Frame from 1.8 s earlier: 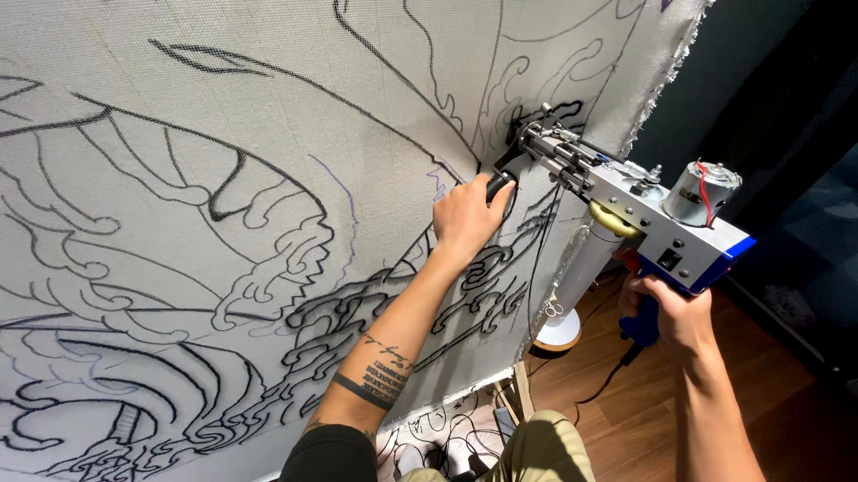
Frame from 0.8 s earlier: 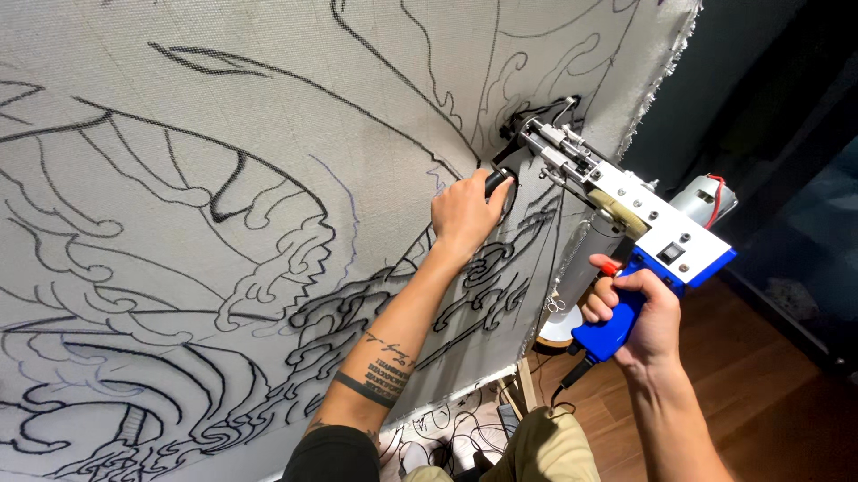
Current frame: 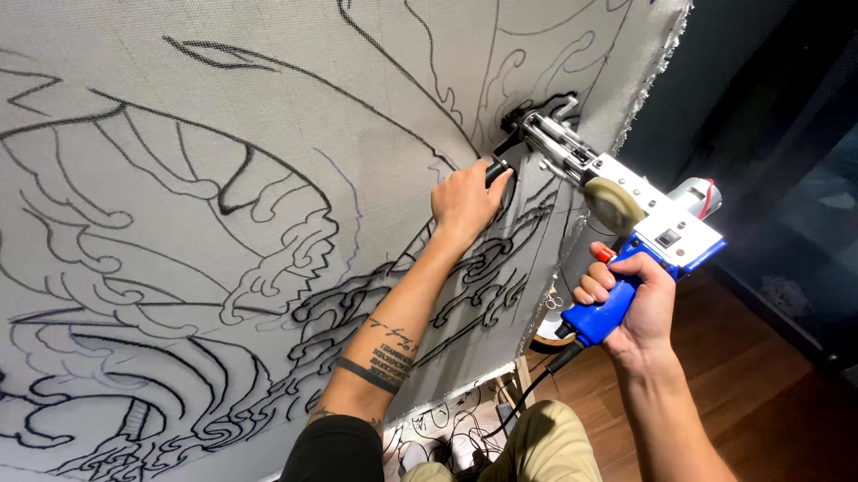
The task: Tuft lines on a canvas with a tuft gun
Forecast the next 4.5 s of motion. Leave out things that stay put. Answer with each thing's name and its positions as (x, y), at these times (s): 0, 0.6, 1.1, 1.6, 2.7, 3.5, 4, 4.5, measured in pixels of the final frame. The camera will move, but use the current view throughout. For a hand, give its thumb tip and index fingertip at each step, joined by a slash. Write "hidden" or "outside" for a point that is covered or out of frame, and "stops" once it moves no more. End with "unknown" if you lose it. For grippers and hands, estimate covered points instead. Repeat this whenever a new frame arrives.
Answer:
silver and blue tufting gun: (633, 210) (635, 243) (662, 272) (662, 282) (658, 287) (662, 295) (647, 307) (633, 306)
left hand: (506, 176)/(481, 185) (525, 199)/(496, 218) (536, 217)/(523, 180) (481, 200)/(509, 149) (556, 147)/(566, 147) (530, 143)/(534, 113) (427, 423)/(402, 431) unknown
right hand: (616, 266)/(593, 245) (616, 319)/(622, 335) (641, 341)/(624, 305) (643, 350)/(624, 313) (639, 367)/(644, 384) (644, 375)/(645, 392) (638, 389)/(638, 400) (624, 375)/(618, 352)

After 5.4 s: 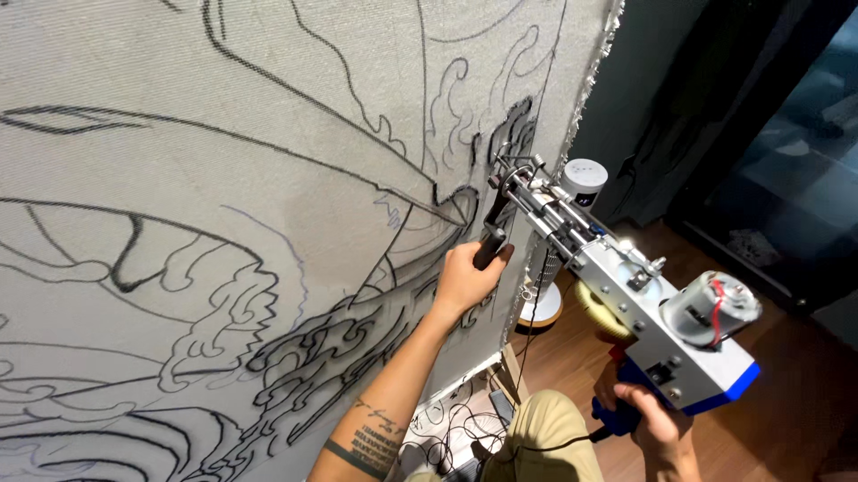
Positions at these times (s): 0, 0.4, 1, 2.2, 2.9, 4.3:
silver and blue tufting gun: (623, 303) (612, 294) (611, 287) (596, 248) (600, 241) (581, 248)
left hand: (508, 249)/(475, 271) (493, 245)/(467, 267) (490, 241)/(464, 262) (476, 218)/(454, 239) (470, 216)/(448, 242) (457, 201)/(424, 229)
right hand: (621, 386)/(596, 343) (607, 373)/(594, 340) (609, 360)/(595, 330) (581, 324)/(559, 292) (577, 305)/(578, 322) (572, 312)/(556, 307)

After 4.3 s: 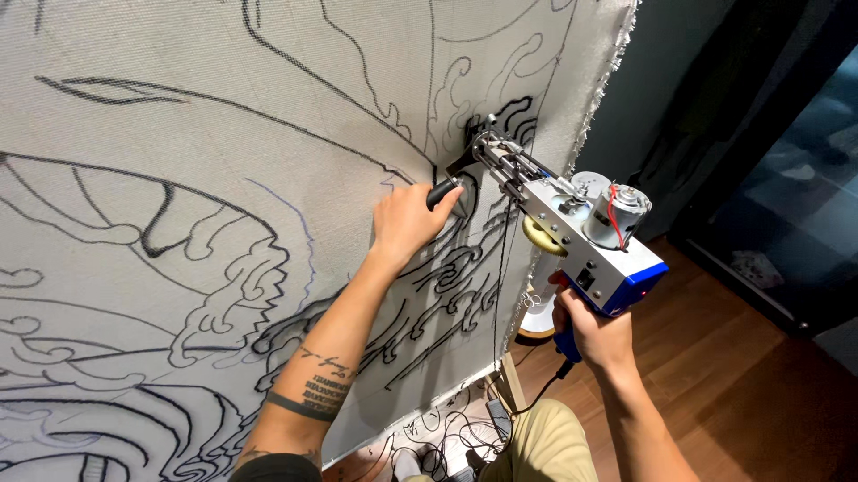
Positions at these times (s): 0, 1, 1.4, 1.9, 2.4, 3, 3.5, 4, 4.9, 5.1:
silver and blue tufting gun: (571, 237) (577, 233) (578, 226) (579, 220) (582, 215) (589, 213) (593, 200) (599, 201) (603, 191) (606, 190)
left hand: (458, 193)/(426, 218) (475, 200)/(453, 229) (472, 197)/(449, 229) (470, 192)/(444, 222) (467, 189)/(444, 214) (469, 185)/(448, 212) (471, 183)/(452, 208) (470, 180)/(449, 209) (473, 174)/(454, 204) (474, 174)/(453, 202)
right hand: (561, 296)/(546, 291) (570, 293)/(557, 290) (567, 287)/(565, 316) (576, 283)/(579, 318) (581, 286)/(586, 316) (603, 280)/(585, 253) (614, 267)/(600, 248) (615, 266)/(600, 236) (600, 263)/(582, 249) (599, 267)/(584, 257)

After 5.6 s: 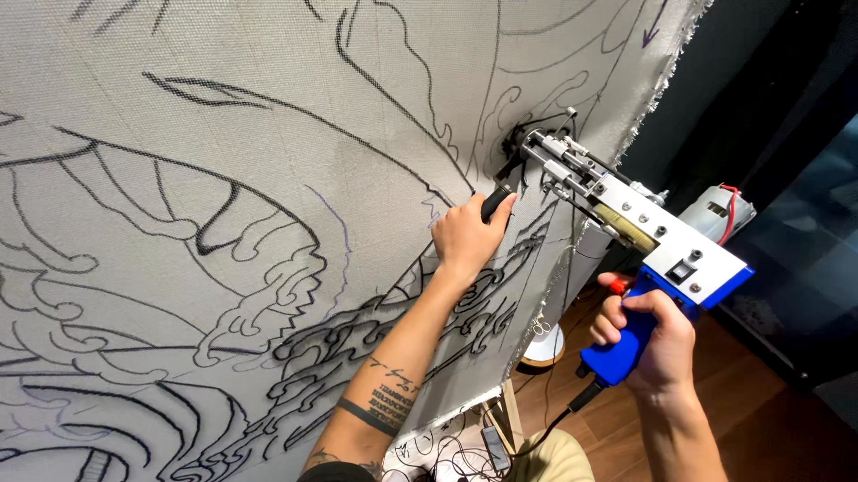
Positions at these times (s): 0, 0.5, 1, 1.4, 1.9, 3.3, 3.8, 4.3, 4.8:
silver and blue tufting gun: (646, 228) (654, 228) (649, 245) (635, 240) (644, 225) (677, 205) (681, 195) (696, 182) (705, 179)
left hand: (512, 198)/(486, 218) (518, 198)/(486, 219) (525, 206)/(491, 229) (519, 197)/(491, 225) (519, 190)/(493, 221) (539, 174)/(504, 205) (539, 168)/(513, 200) (545, 158)/(518, 190) (548, 154)/(519, 186)
right hand: (629, 302)/(599, 282) (639, 300)/(612, 276) (631, 317)/(603, 298) (623, 309)/(620, 322) (638, 298)/(635, 317) (657, 291)/(630, 258) (670, 284)/(641, 264) (680, 272)/(649, 252) (684, 265)/(667, 249)

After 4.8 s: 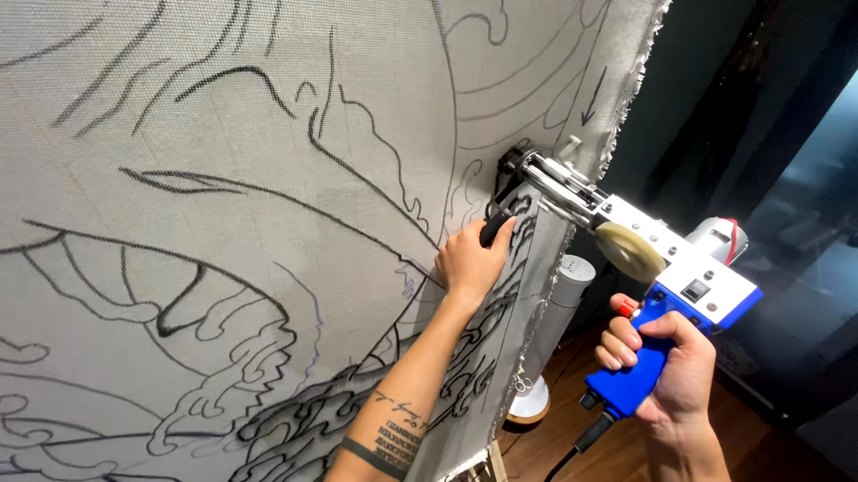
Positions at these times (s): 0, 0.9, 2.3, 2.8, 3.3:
silver and blue tufting gun: (650, 245) (664, 234) (674, 353) (690, 374) (672, 375)
left hand: (510, 221)/(486, 250) (528, 211)/(504, 239) (579, 306)/(567, 286) (582, 328)/(576, 319) (551, 337)/(547, 342)
right hand: (642, 326)/(625, 310) (661, 320)/(629, 297) (673, 445)/(639, 396) unknown

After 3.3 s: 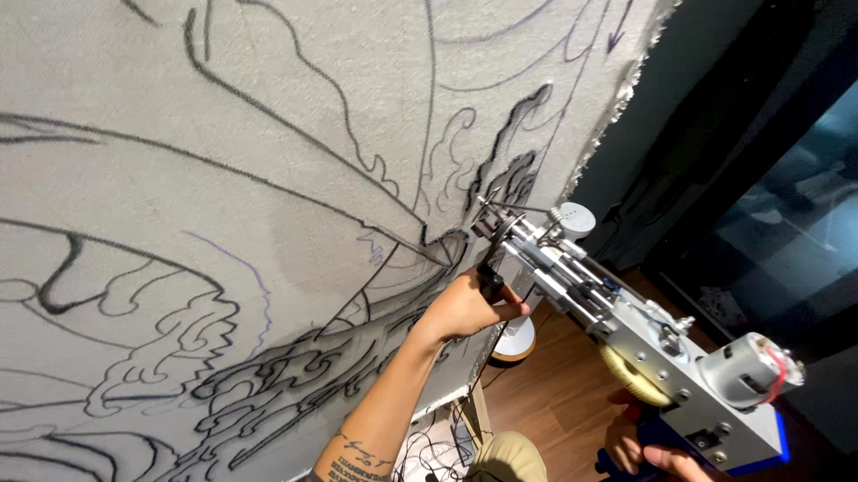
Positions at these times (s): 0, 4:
silver and blue tufting gun: (654, 364) (591, 265)
left hand: (526, 311)/(521, 314) (465, 225)/(453, 228)

